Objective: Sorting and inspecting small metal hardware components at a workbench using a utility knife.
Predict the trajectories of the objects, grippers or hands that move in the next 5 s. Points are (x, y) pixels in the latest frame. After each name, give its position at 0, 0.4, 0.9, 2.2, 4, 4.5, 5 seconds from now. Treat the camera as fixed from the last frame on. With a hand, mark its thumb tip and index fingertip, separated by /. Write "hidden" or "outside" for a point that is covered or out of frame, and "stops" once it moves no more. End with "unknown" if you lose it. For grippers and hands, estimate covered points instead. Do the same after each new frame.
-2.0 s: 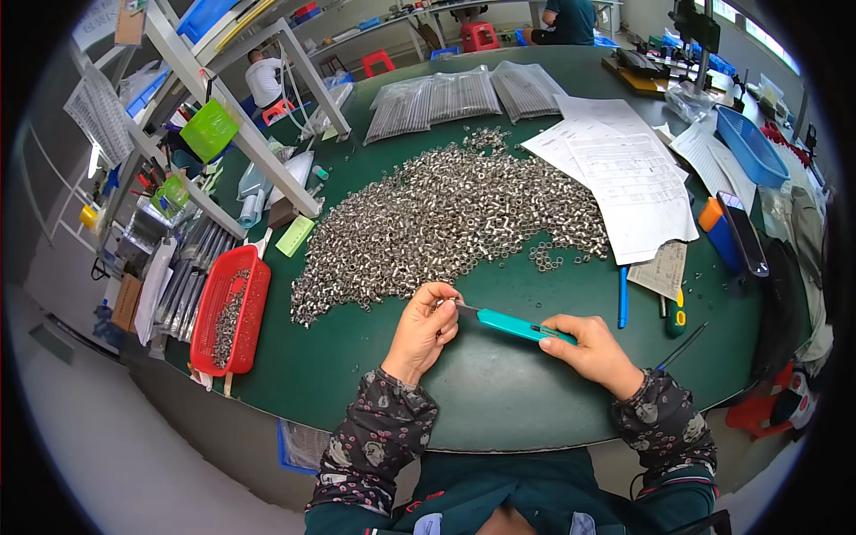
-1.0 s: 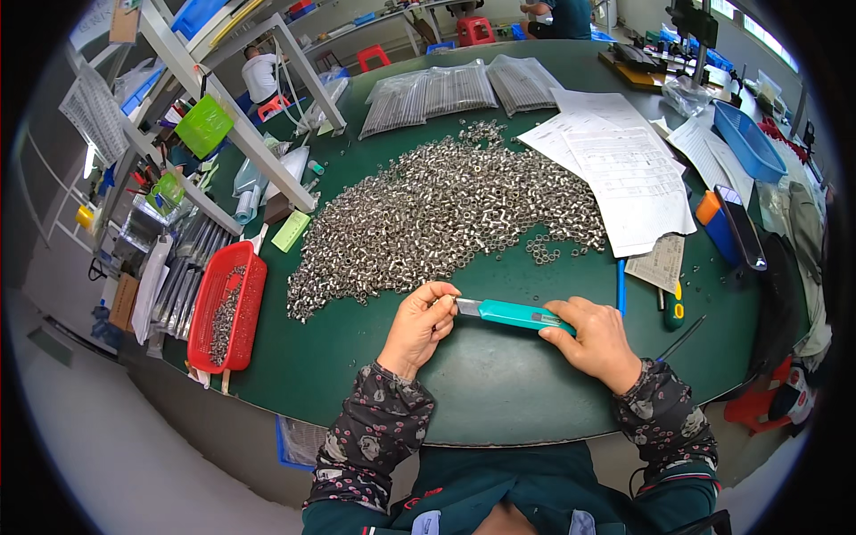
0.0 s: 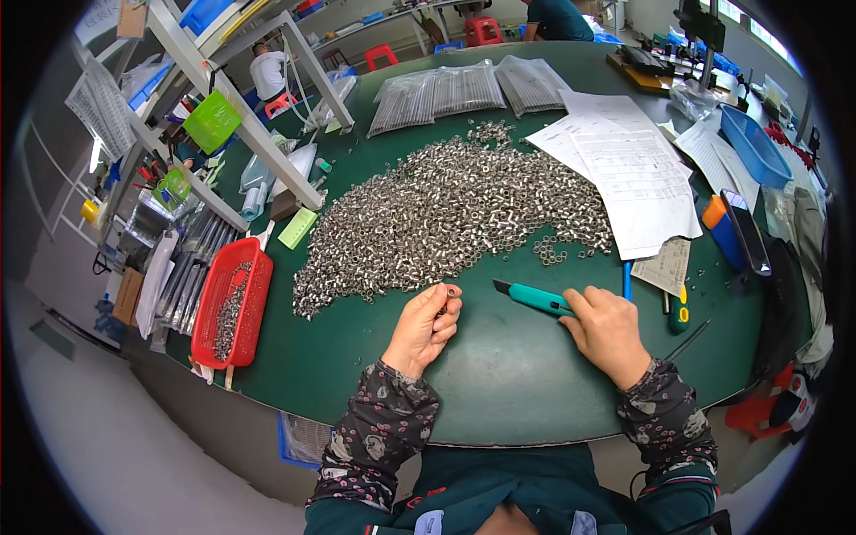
teal utility knife: (547, 302) (544, 292) (545, 295) (548, 286) (527, 321) stops
small metal ring: (449, 290) (420, 289) hidden hidden hidden hidden hidden
small metal ring: hidden hidden hidden (477, 278) (460, 307) (456, 314) (461, 326)
left hand: (440, 283)/(455, 292) (412, 278)/(427, 276) (202, 280)/(207, 274) (470, 277)/(474, 274) (455, 292)/(460, 303) (454, 291)/(454, 313) (463, 305)/(452, 327)
right hand: (569, 321)/(571, 299) (569, 314)/(575, 295) (569, 318)/(575, 297) (564, 310)/(569, 290) (548, 337)/(552, 317) (549, 341)/(553, 317) (559, 331)/(560, 306)

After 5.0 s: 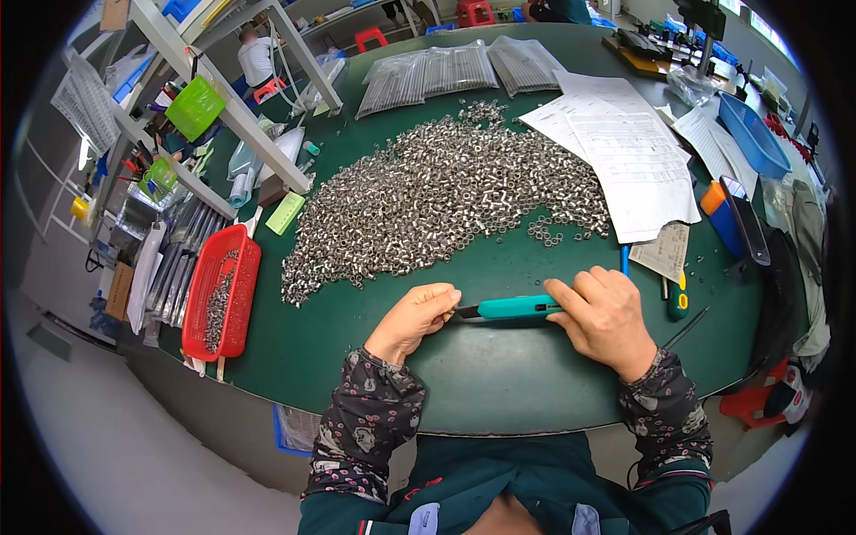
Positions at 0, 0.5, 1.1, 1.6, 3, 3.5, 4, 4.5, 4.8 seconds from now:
teal utility knife: (522, 306) (527, 296) (522, 305) (523, 306) (524, 306) (538, 277) (529, 294) (525, 303) (524, 306)
small metal ring: (455, 310) (452, 287) (449, 278) stops
left hand: (457, 289)/(445, 312) (444, 278)/(450, 290) (444, 278)/(448, 269) (445, 283)/(450, 276) (446, 277)/(447, 270) (445, 277)/(450, 276) (442, 274)/(447, 268) (446, 277)/(449, 269) (449, 279)/(451, 270)
right hand: (557, 316)/(558, 290) (563, 310)/(562, 288) (545, 321)/(544, 312) (544, 321)/(545, 308) (545, 321)/(546, 308) (558, 304)/(569, 282) (549, 314)/(554, 295) (544, 322)/(551, 305) (544, 324)/(548, 307)

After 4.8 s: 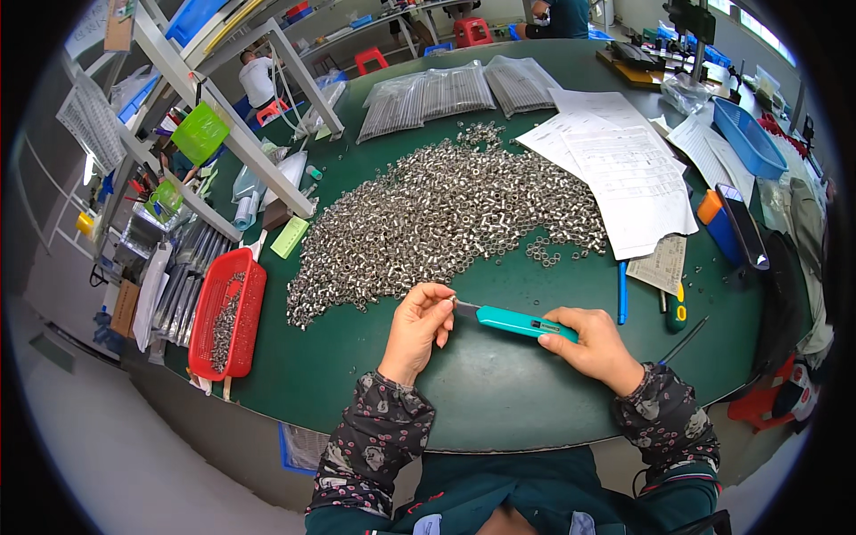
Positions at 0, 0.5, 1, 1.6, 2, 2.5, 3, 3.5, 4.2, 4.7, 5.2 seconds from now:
teal utility knife: (523, 325) (521, 318) (577, 251) (560, 266) (525, 314) (522, 323) (522, 322) (521, 323) (520, 325) (527, 317) (536, 297)
small metal ring: hidden hidden hidden (498, 272) (445, 291) (453, 300) (453, 306) (453, 311) (455, 325) (446, 297) (447, 297)
left hand: (449, 301)/(451, 292) (444, 297)/(449, 292) (506, 268)/(498, 264) (495, 266)/(493, 270) (438, 294)/(444, 285) (444, 296)/(453, 293) (445, 296)/(454, 302) (447, 298)/(453, 309) (454, 309)/(451, 325) (440, 300)/(442, 292) (440, 299)/(442, 289)
right hand: (542, 342)/(546, 326) (547, 334)/(557, 313) (589, 284)/(591, 270) (573, 297)/(575, 284) (543, 333)/(548, 318) (541, 338)/(543, 327) (542, 339)/(547, 321) (544, 339)/(552, 318) (557, 336)/(558, 312) (546, 336)/(551, 322) (554, 323)/(564, 303)

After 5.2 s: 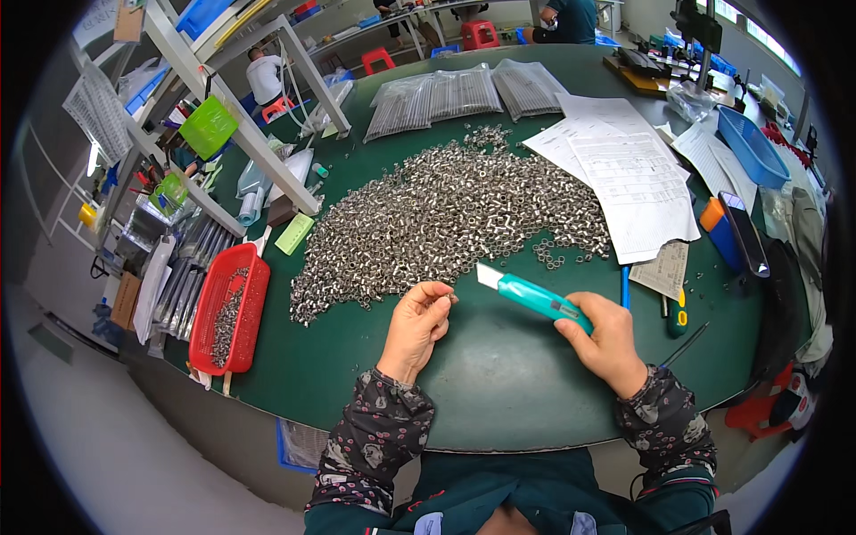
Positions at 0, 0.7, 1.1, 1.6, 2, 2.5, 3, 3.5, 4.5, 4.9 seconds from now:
teal utility knife: (540, 300) (534, 312) (528, 320) (527, 324) (530, 324) (531, 318) (529, 330) (526, 324) (528, 321) (527, 328)
left hand: (446, 299)/(448, 289) (447, 295)/(450, 284) (450, 298)/(456, 289) (452, 302)/(455, 297) (456, 306)/(457, 303) (448, 298)/(454, 297) (456, 303)/(461, 302) (445, 294)/(455, 301) (448, 298)/(454, 289) (456, 304)/(463, 299)
right hand: (558, 325)/(568, 306) (552, 332)/(560, 313) (548, 339)/(554, 321) (546, 344)/(552, 327) (550, 343)/(555, 327) (551, 337)/(558, 322) (547, 345)/(550, 336) (548, 340)/(556, 324) (547, 340)/(554, 326) (547, 344)/(552, 334)

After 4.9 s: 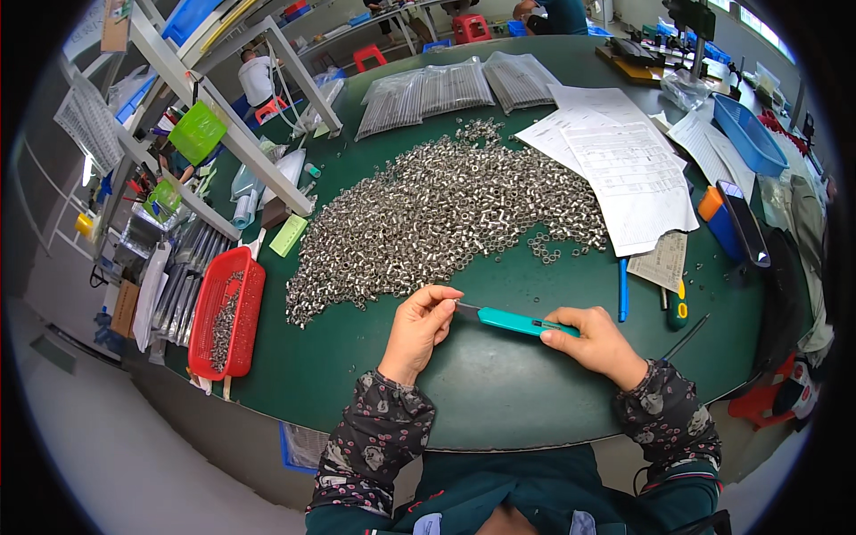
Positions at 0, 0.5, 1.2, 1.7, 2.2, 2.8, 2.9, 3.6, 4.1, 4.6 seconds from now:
teal utility knife: (524, 324) (529, 314) (520, 314) (524, 321) (573, 251) (556, 261) (562, 265) (522, 321) stops
small metal ring: hidden hidden hidden hidden hidden hidden (511, 265) (451, 298) (454, 304) (454, 308)
left hand: (451, 301)/(458, 295) (445, 297)/(454, 293) (444, 295)/(454, 295) (446, 296)/(456, 298) (509, 271)/(504, 270) (515, 255)/(504, 256) (503, 267)/(495, 269) (441, 291)/(449, 288) (445, 297)/(454, 296) (447, 296)/(454, 302)
right hand: (544, 339)/(550, 328) (550, 334)/(560, 314) (547, 333)/(559, 312) (548, 336)/(555, 316) (588, 287)/(593, 278) (576, 295)/(584, 281) (574, 297)/(581, 284) (538, 338)/(543, 326) (540, 337)/(546, 326) (544, 338)/(553, 319)

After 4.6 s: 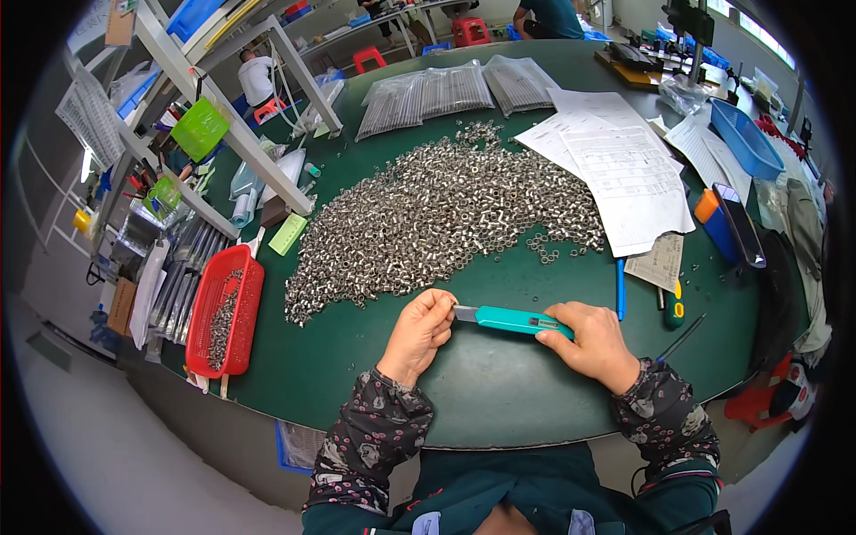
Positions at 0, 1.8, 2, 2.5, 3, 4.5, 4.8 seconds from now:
teal utility knife: (522, 321) (522, 315) (531, 310) (521, 322) (520, 325) (533, 300) (529, 313)
small metal ring: (453, 308) (457, 319) (449, 301) (449, 297) (449, 303) (438, 289) (446, 295)
left hand: (446, 296)/(453, 302) (452, 308)/(451, 319) (440, 297)/(446, 297) (443, 297)/(446, 290) (445, 300)/(447, 294) (434, 292)/(443, 290) (438, 292)/(443, 286)
right hand: (543, 338)/(551, 319) (562, 317)/(566, 302) (555, 327)/(566, 303) (540, 335)/(542, 329) (540, 337)/(540, 331) (555, 322)/(565, 299) (548, 331)/(556, 312)

